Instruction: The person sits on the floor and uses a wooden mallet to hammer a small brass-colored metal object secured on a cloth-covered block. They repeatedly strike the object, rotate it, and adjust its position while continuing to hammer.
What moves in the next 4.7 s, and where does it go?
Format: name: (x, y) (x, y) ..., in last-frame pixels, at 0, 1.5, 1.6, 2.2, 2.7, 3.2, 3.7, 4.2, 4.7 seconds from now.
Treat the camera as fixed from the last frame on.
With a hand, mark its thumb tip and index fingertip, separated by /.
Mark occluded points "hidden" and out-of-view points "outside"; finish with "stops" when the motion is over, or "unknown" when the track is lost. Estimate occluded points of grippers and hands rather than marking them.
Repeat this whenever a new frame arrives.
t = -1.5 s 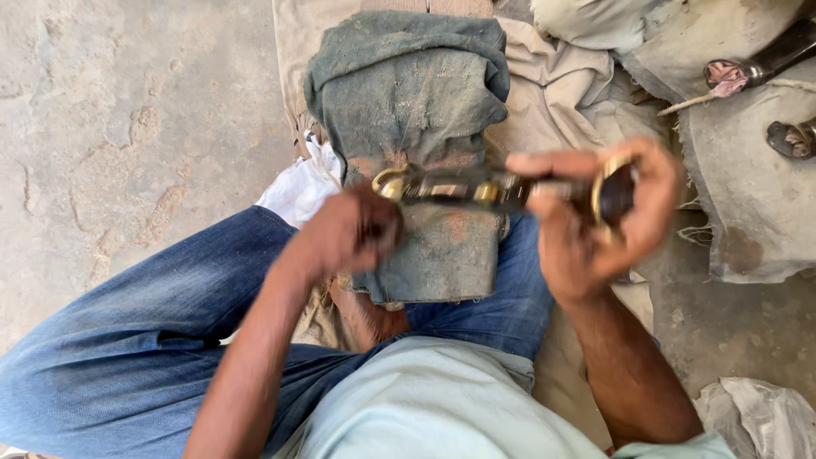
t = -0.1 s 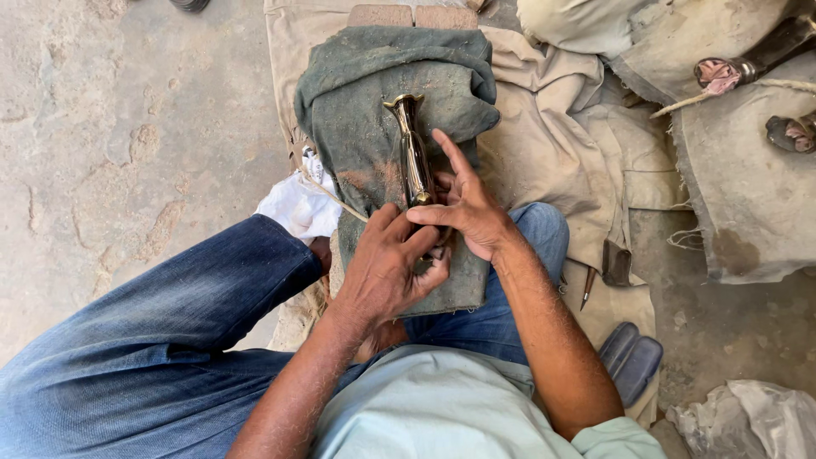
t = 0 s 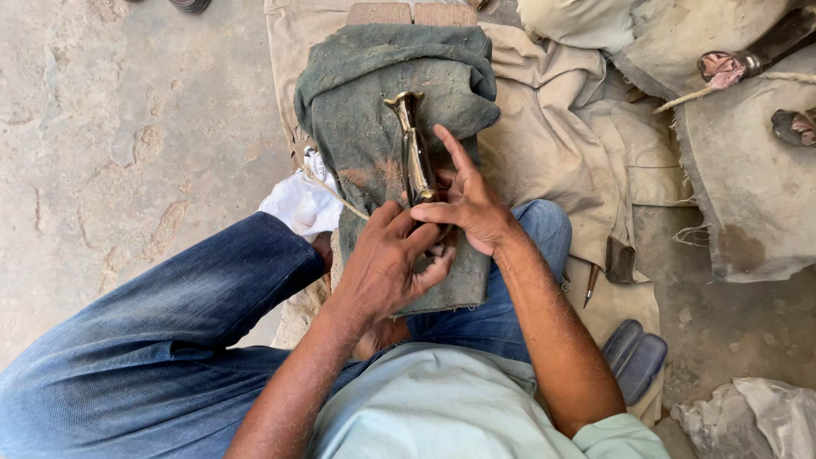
black and brass vase: (418, 170) (409, 148) (407, 153) (414, 142) (404, 146) (416, 157) (406, 152) (369, 148) (388, 135)
dark metal chisel: hidden (286, 180) (263, 175) hidden hidden hidden hidden hidden hidden
white striped cloth: (302, 201) (302, 201) (302, 201) (302, 201) (292, 209) (305, 211) (312, 232) (282, 245) (323, 243)
thin beige rope: (351, 207) (398, 208) (381, 204) (396, 201) (387, 207) (401, 215) (391, 211) (334, 197) (368, 187)
left hand: (444, 260)/(437, 244) (299, 187)/(301, 182) (270, 187)/(272, 174) (312, 190)/(313, 186) (307, 241)/(296, 241) (330, 319)/(348, 308) (307, 319)/(311, 311) (315, 371)/(299, 371) (330, 187)/(335, 184)
right hand: (420, 214)/(439, 129) (403, 224)/(421, 142) (395, 226)/(436, 142) (411, 222)/(432, 135) (399, 215)/(426, 132) (407, 215)/(429, 137) (404, 215)/(433, 137) (399, 212)/(423, 130) (404, 224)/(440, 139)

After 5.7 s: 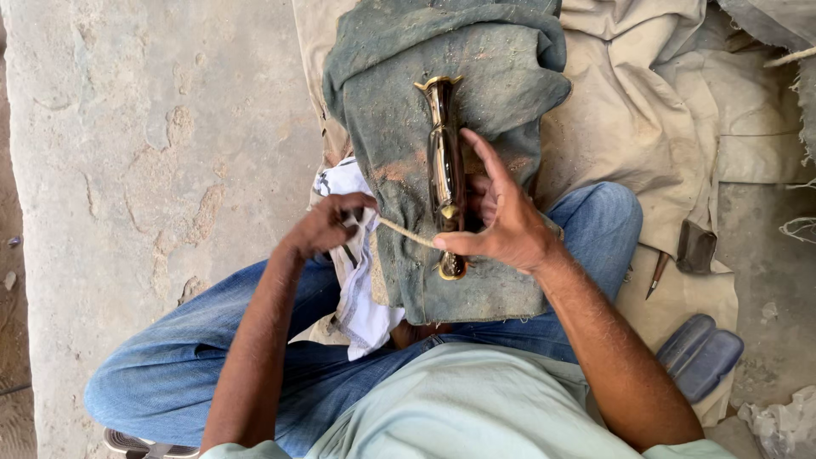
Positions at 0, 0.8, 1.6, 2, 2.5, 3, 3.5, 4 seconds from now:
black and brass vase: (446, 177) (439, 179) (428, 195) stops
dark metal chisel: hidden hidden (345, 185) (413, 211) (390, 148) (420, 122) (425, 127) (429, 131)
wooden mallet stick: hidden hidden hidden (588, 198) (629, 221) (645, 67) (577, 113) (574, 76)
thin beige rope: (427, 241) (436, 236) (442, 258) stops
left hand: (350, 230)/(374, 214) (364, 225)/(370, 214) (369, 203)/(369, 182) (429, 231)/(426, 204) (415, 172)/(403, 125) (434, 146)/(421, 95) (435, 153)/(433, 119) (437, 149)/(424, 102)
right hand: (441, 243)/(473, 134) (443, 238)/(467, 134) (548, 187)/(562, 191) (573, 181)/(589, 162) (606, 288)/(611, 231) (632, 202)/(640, 144) (701, 141)/(680, 88) (691, 121)/(660, 26)

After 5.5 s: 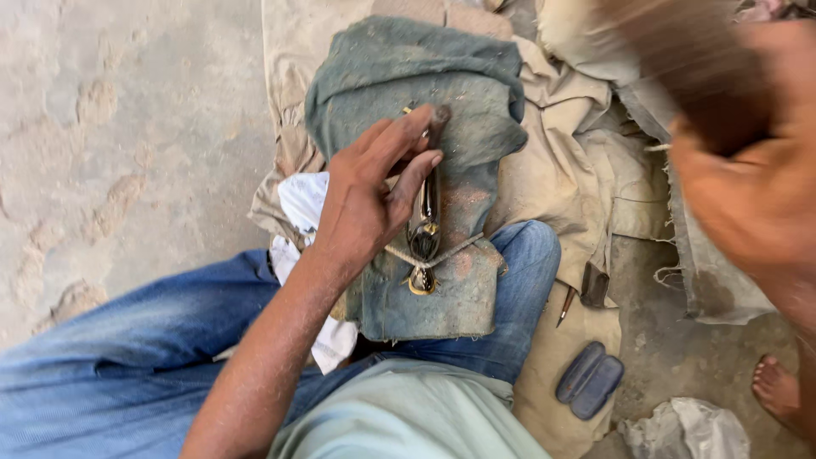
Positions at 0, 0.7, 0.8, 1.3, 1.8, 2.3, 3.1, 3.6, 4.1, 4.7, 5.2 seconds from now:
dark metal chisel: (435, 131) (444, 136) (432, 132) (435, 136) (430, 129) (431, 125) (330, 118) (409, 135) (413, 127) stops
wooden mallet stick: (695, 64) (588, 112) (705, 56) (629, 69) (716, 39) (732, 21) (661, 222) (670, 136) (613, 40) (645, 23) (559, 72)
left hand: (437, 156)/(432, 106) (446, 158)/(446, 104) (441, 156)/(430, 103) (438, 161)/(434, 106) (435, 157)/(426, 100) (436, 159)/(424, 99) (349, 130)/(330, 96) (418, 166)/(402, 121) (422, 166)/(406, 110) (413, 163)/(397, 117) (418, 164)/(405, 106)
right hand: (671, 145)/(675, 89) (683, 161)/(664, 98) (704, 140)/(672, 69) (658, 125)/(640, 70) (682, 92)/(675, 66) (668, 97)/(663, 66) (549, 247)/(585, 223) (589, 184)/(621, 131) (584, 77)/(575, 47) (601, 92)/(593, 73) (627, 104)/(612, 76)

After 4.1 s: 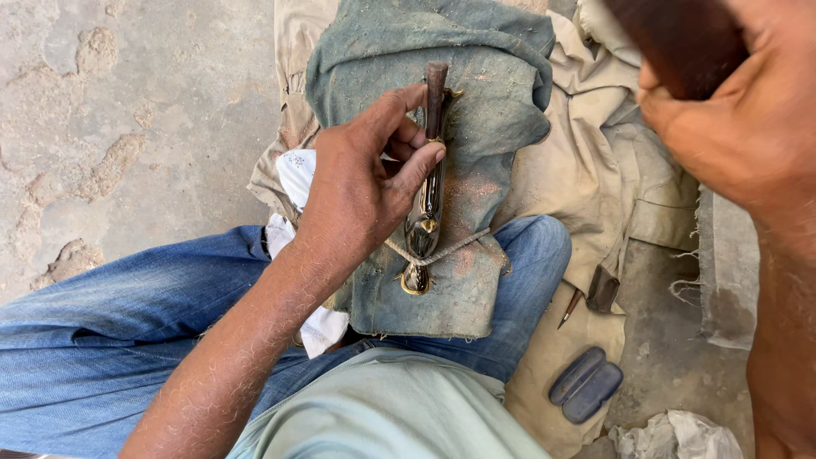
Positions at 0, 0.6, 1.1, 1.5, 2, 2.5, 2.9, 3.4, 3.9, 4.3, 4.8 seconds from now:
dark metal chisel: (433, 111) (425, 111) (432, 113) (446, 118) (433, 113) (426, 110) (434, 117) (441, 149) (442, 126) (437, 129) (441, 151)
wooden mallet stick: (676, 36) (709, 20) (600, 67) (746, 52) (592, 61) (597, 42) (592, 60) (618, 43) (601, 32) outside (594, 117)
left hand: (439, 155)/(428, 91) (428, 151)/(418, 98) (434, 153)/(427, 87) (434, 160)/(442, 103) (433, 153)/(424, 97) (432, 153)/(419, 97) (436, 157)/(432, 96) (442, 172)/(442, 117) (439, 163)/(435, 105) (440, 162)/(433, 108) (441, 182)/(438, 131)
right hand: (634, 75)/(630, 39) (645, 94)/(639, 72) (670, 111)/(659, 78) (663, 119)/(659, 88) (682, 100)/(674, 78) (686, 91)/(696, 94) (690, 125)/(677, 87) (690, 134)/(688, 51) (688, 149)/(686, 88) (706, 101)/(722, 60) (721, 176)/(689, 129)

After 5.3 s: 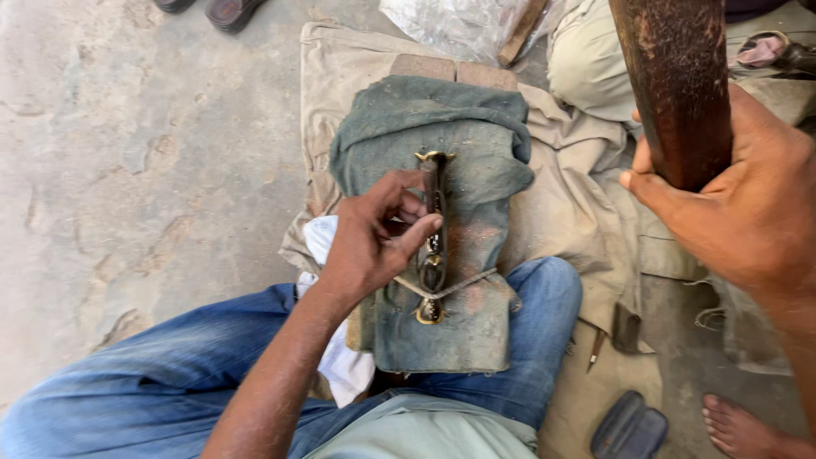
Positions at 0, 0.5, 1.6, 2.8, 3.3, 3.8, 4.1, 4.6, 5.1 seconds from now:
dark metal chisel: (431, 194) (429, 195) (437, 207) (428, 143) hidden hidden hidden hidden (432, 144)
wooden mallet stick: (676, 77) (553, 133) (558, 171) (656, 107) (502, 136) (534, 162) (538, 172) (540, 161) (627, 82)
left hand: (437, 226)/(430, 181) (434, 225)/(429, 179) (441, 233)/(436, 192) (438, 159)/(427, 127) (447, 165)/(451, 139) (437, 163)/(432, 142) (441, 161)/(438, 141) (441, 168)/(436, 146) (437, 164)/(424, 126)
right hand: (627, 168)/(644, 119) (647, 194)/(629, 121) (660, 214)/(620, 173) (602, 230)/(627, 186) (562, 181)/(589, 158) (619, 199)/(640, 177) (615, 207)/(636, 187) (610, 194)/(634, 181) (600, 153)/(634, 131)

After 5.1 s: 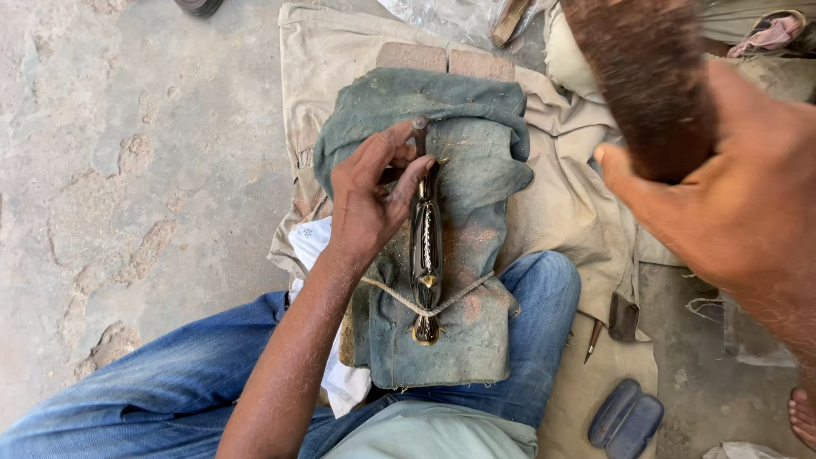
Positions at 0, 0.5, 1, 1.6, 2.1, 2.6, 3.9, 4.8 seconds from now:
wooden mallet stick: (641, 77) (616, 73) (590, 54) (513, 98) (589, 65) (625, 57) (553, 99) (552, 149)
right hand: (609, 159)/(648, 133) (615, 152)/(655, 136) (591, 141)/(615, 103) (600, 168)/(620, 139) (600, 137)/(629, 103) (590, 101)/(618, 41) (622, 161)/(634, 117) (632, 204)/(665, 175)

